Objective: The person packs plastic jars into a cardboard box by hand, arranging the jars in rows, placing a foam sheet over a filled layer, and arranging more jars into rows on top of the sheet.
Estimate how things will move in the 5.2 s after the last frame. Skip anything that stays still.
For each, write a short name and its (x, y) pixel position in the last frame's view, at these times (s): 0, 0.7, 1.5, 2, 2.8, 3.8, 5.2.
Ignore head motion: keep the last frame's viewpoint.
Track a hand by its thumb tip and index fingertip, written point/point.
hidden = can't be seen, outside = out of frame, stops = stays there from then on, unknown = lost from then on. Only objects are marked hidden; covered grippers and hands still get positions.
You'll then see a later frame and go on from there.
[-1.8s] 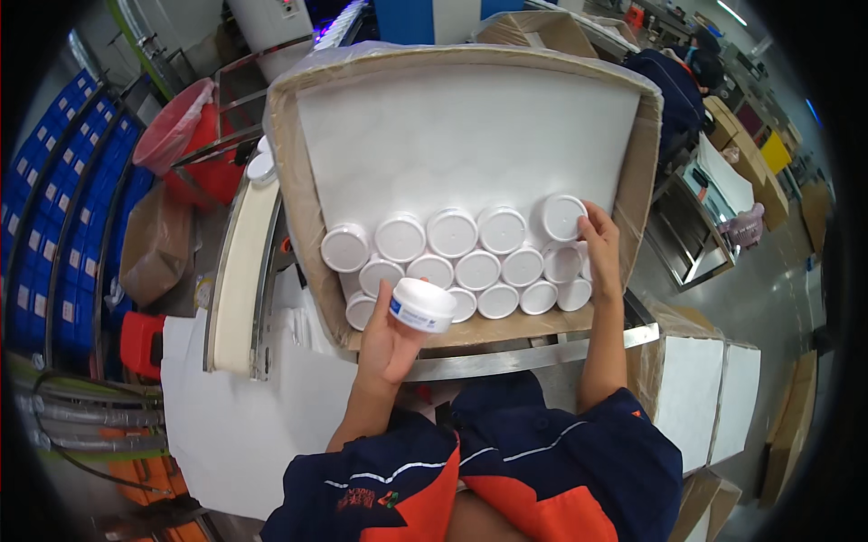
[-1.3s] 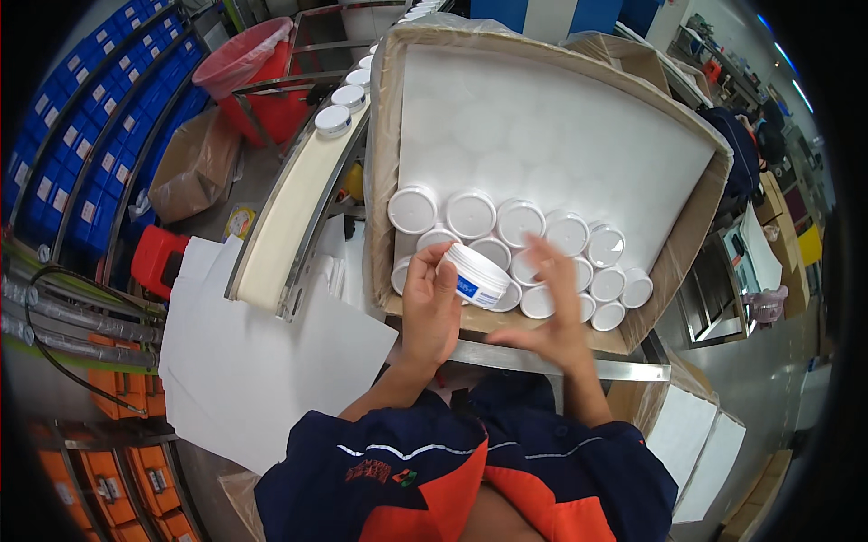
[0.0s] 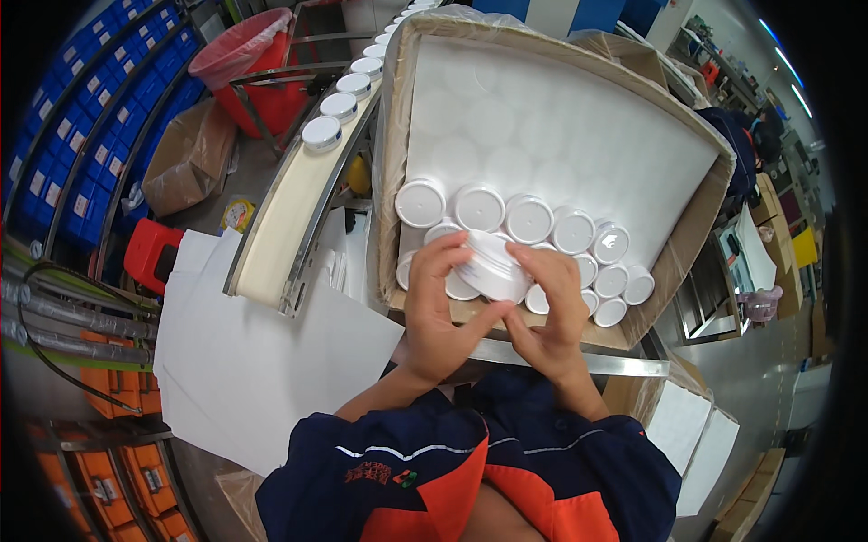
white plastic jar: (492, 267) (556, 243) (658, 248) (643, 257) stops
white plastic jar: (339, 106) (328, 116) (362, 53) (676, 218) (672, 230) stops
white plastic jar: (321, 133) (328, 119) (336, 104) (625, 192) (642, 217) stops
white plastic jar: hidden hidden hidden hidden (342, 96) (335, 120) (517, 254)
white plastic jar: hidden hidden hidden hidden (324, 124) hidden (423, 250)
left hand: (503, 304)/(459, 236) (336, 120)/(301, 111) (378, 93)/(321, 54) (652, 237)/(676, 202) (307, 103)/(271, 97) (350, 130)/(316, 125) (357, 252)/(397, 222)
right hand: (509, 295)/(520, 255) (559, 276)/(586, 239) (656, 265)/(668, 255) (641, 273)/(667, 261) (618, 246)/(647, 231) (478, 253)/(478, 224) (514, 286)/(534, 235)

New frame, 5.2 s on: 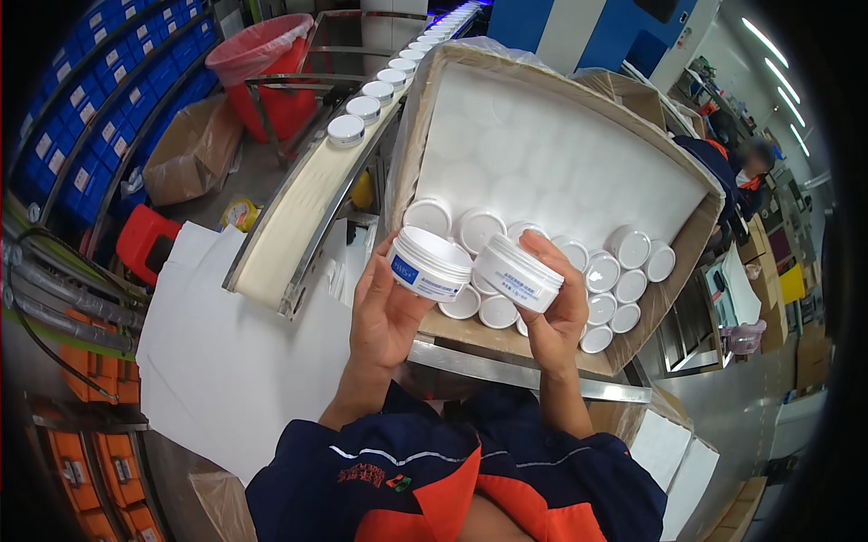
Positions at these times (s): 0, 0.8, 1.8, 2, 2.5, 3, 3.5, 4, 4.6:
white plastic jar: (518, 274) (595, 226) (602, 232) stops
white plastic jar: (430, 264) (459, 270) (468, 270) (471, 274) (503, 257) (516, 241) (554, 212) (565, 218) (565, 218)
white plastic jar: (362, 108) (362, 108) (362, 108) (362, 108) (362, 108) (334, 144) (530, 180) (526, 200) (522, 202)
white plastic jar: (346, 130) (346, 130) (346, 130) (346, 130) (397, 143) (436, 156) (465, 166) (465, 177) (464, 188)
white plastic jar: hidden hidden hidden hidden hidden (389, 106) (389, 106) (389, 106) (349, 131)
left hand: (370, 260)/(408, 235) (417, 259)/(438, 238) (408, 257)/(453, 239) (413, 254)/(477, 248) (338, 147)/(290, 123) (332, 160)/(302, 148) (496, 215)/(510, 154) (506, 211)/(517, 164) (362, 140)/(321, 120)
right hand: (515, 303)/(537, 257) (606, 235)/(617, 214) (496, 295)/(501, 253) (495, 299)/(508, 256) (524, 286)/(545, 250) (536, 266)/(553, 227) (570, 221)/(581, 200) (553, 234)/(571, 198) (489, 282)/(494, 251)

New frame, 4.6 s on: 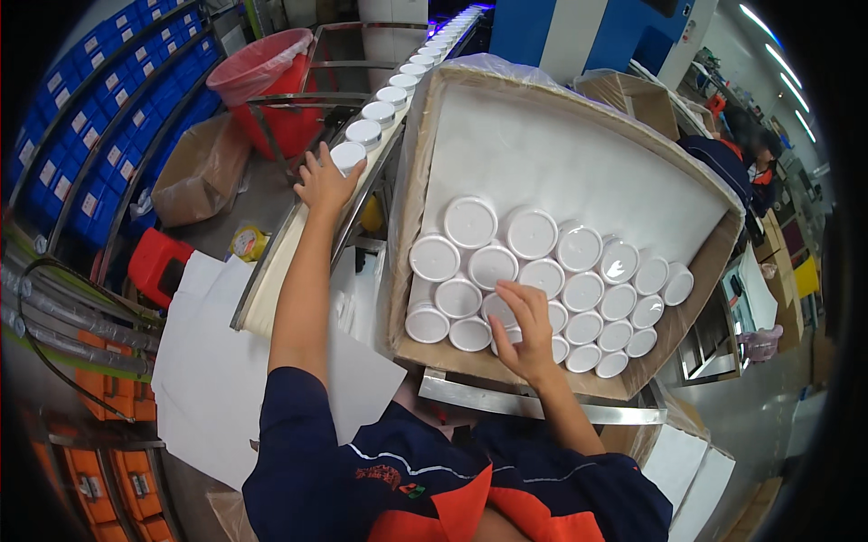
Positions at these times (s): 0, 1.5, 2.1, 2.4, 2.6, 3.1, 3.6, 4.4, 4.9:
white plastic jar: (347, 157) (508, 183) stops
white plastic jar: hidden hidden (345, 139) (397, 181) (493, 278) (570, 193) stops
white plastic jar: hidden hidden hidden (379, 228) (455, 310) (462, 321) (477, 322) (496, 321) (492, 323)
left hand: (361, 166)/(317, 146) (393, 106)/(358, 80) (358, 150)/(324, 133) (415, 225)/(347, 172) (487, 322)/(445, 253) (424, 299)/(448, 287) (422, 306)/(453, 283) (442, 331)/(461, 288) (422, 318)/(469, 290)
right hand: (496, 319)/(500, 289) (461, 379)/(456, 370) (456, 387)/(450, 374) (470, 325)/(495, 274) (494, 305)/(523, 247) (573, 198)/(582, 167) (501, 351)/(513, 300) (522, 347)/(544, 318) (516, 347)/(536, 311)

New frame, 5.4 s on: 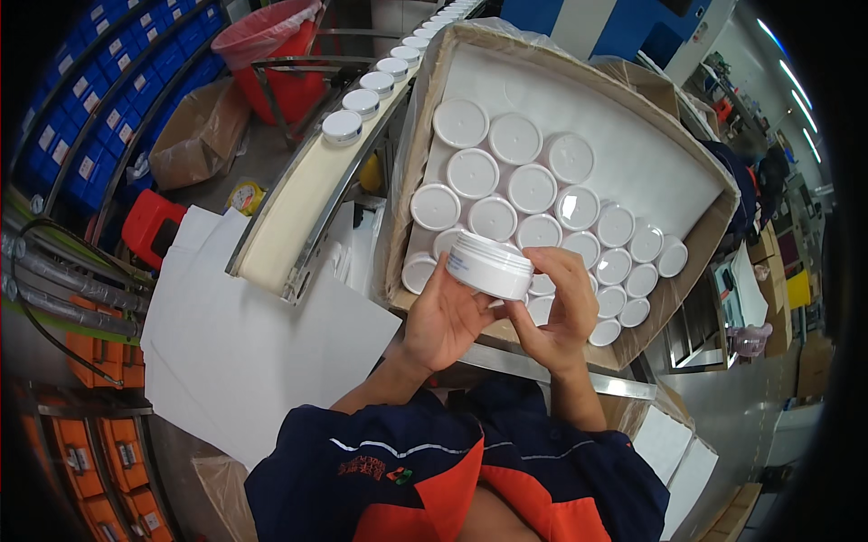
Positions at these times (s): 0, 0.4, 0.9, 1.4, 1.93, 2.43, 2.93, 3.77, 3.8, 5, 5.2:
white plastic jar: (490, 266) (491, 267) (516, 274) (612, 247) (696, 229) (670, 222) hidden hidden hidden hidden hidden
white plastic jar: (359, 103) (359, 103) (359, 103) (360, 64) (648, 190) (636, 205) (643, 212) stops
white plastic jar: (342, 127) (342, 127) (316, 126) (303, 126) (599, 156) (592, 176) (611, 195) stops
white plastic jar: hidden hidden hidden hidden hidden hidden (368, 96) (536, 71) (585, 107) (705, 197) (705, 197)
white plastic jar: hidden hidden hidden hidden hidden (349, 118) (349, 118) (525, 102) (533, 105) (678, 174) (678, 174)
left hand: (436, 251)/(496, 242) (443, 251)/(489, 242) (353, 128)/(304, 106) (315, 100)/(271, 87) (637, 215)/(668, 171) (632, 222)/(663, 190) (337, 91)/(304, 70) (509, 99)/(487, 30) (563, 145)/(569, 72) (489, 62)/(503, 46) (332, 74)/(309, 63)
right hand: (512, 295)/(533, 253) (513, 293)/(533, 252) (527, 301)/(547, 266) (612, 271)/(635, 252) (696, 245)/(709, 243) (668, 228)/(690, 222) (638, 200)/(674, 184) (664, 226)/(693, 215) (666, 225)/(694, 214) (666, 179)/(713, 189) (666, 170)/(711, 182)

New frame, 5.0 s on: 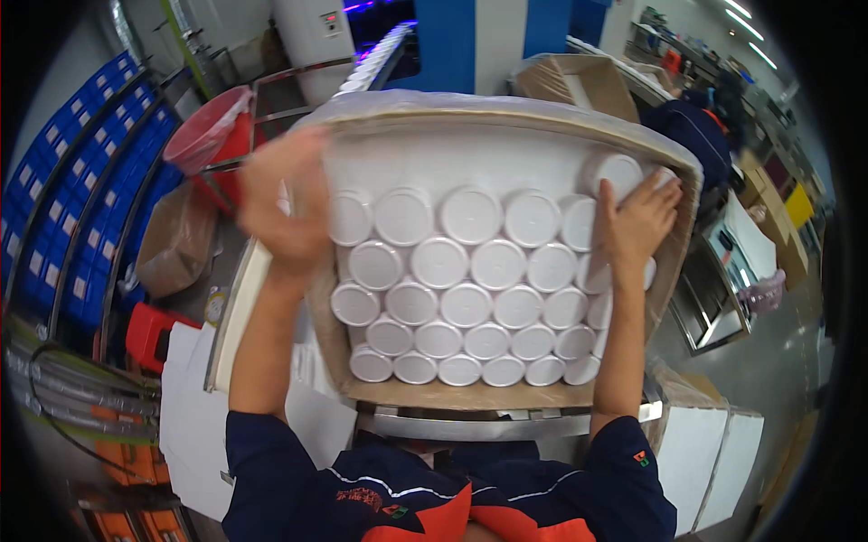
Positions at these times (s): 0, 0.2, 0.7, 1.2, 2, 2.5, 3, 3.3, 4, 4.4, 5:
white plastic jar: hidden (271, 192) (276, 199) (238, 144) (562, 166) stops
white plastic jar: hidden (259, 223) (249, 215) (231, 199) (487, 150) (500, 160) stops
white plastic jar: hidden hidden hidden hidden hidden (278, 181) (287, 186) (250, 166) (436, 163) (422, 167) (422, 167)
white plastic jar: hidden hidden hidden hidden hidden (272, 208) (255, 201) (249, 198) (368, 159) (352, 170) (352, 170)
white foam sheet: (217, 423) (217, 423) (217, 423) (217, 423) (217, 423) (217, 423) (217, 423) (217, 423) (217, 423) (217, 423) (246, 449)
left hand: (319, 163)/(320, 142) (236, 193)/(216, 187) (288, 213)/(270, 199) (263, 183)/(230, 152) (539, 206)/(562, 158) (246, 161)/(229, 148) (302, 191)/(273, 186) (271, 178)/(241, 166) (426, 198)/(432, 139) (404, 220)/(397, 156) (326, 507)/(286, 479)
right hand: (604, 181)/(665, 170) (602, 170)/(661, 161) (604, 175)/(662, 168) (605, 191)/(654, 173) (637, 233)/(673, 212) (487, 204)/(479, 160) (496, 201)/(487, 161) (493, 202)/(486, 161) (485, 203)/(482, 159) (426, 210)/(422, 160) (388, 198)/(361, 158)

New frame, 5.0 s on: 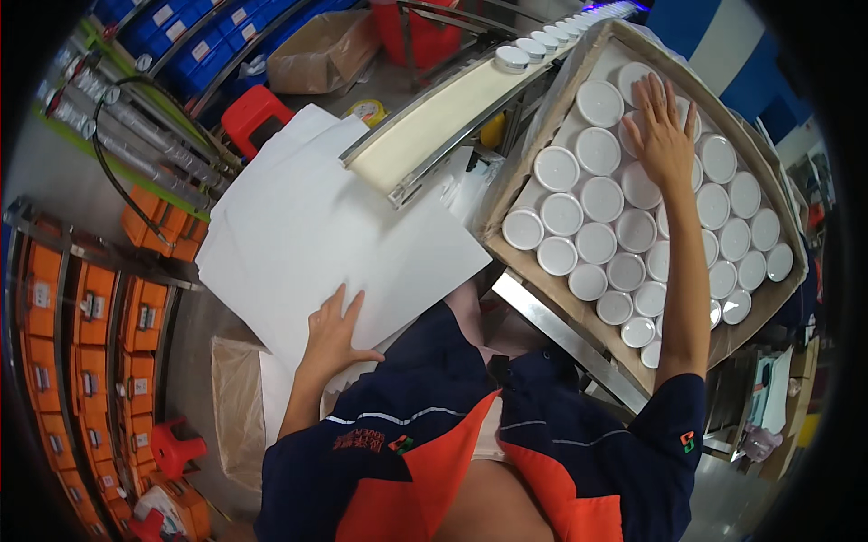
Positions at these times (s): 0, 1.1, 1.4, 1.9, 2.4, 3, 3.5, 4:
white foam sheet: (332, 244) (602, 174) (657, 221) (653, 209) stops
white plastic jar: (530, 49) (530, 49) (530, 49) (530, 49) (530, 49) (530, 49) (481, 75) (567, 198)
white plastic jar: (511, 58) (511, 58) (511, 58) (511, 58) (511, 58) hidden hidden (509, 176)
left hand: (375, 345)/(359, 294) (522, 256)/(522, 197) (584, 270)/(600, 212) (558, 262)/(567, 213) (635, 135)/(634, 82) (509, 51)/(480, 20) (485, 93)/(463, 67) (536, 217)/(551, 166)
right hand: (628, 121)/(633, 82) (690, 323)/(679, 340) (702, 364)/(694, 377) (632, 320)/(685, 301) (585, 309)/(646, 270) unknown

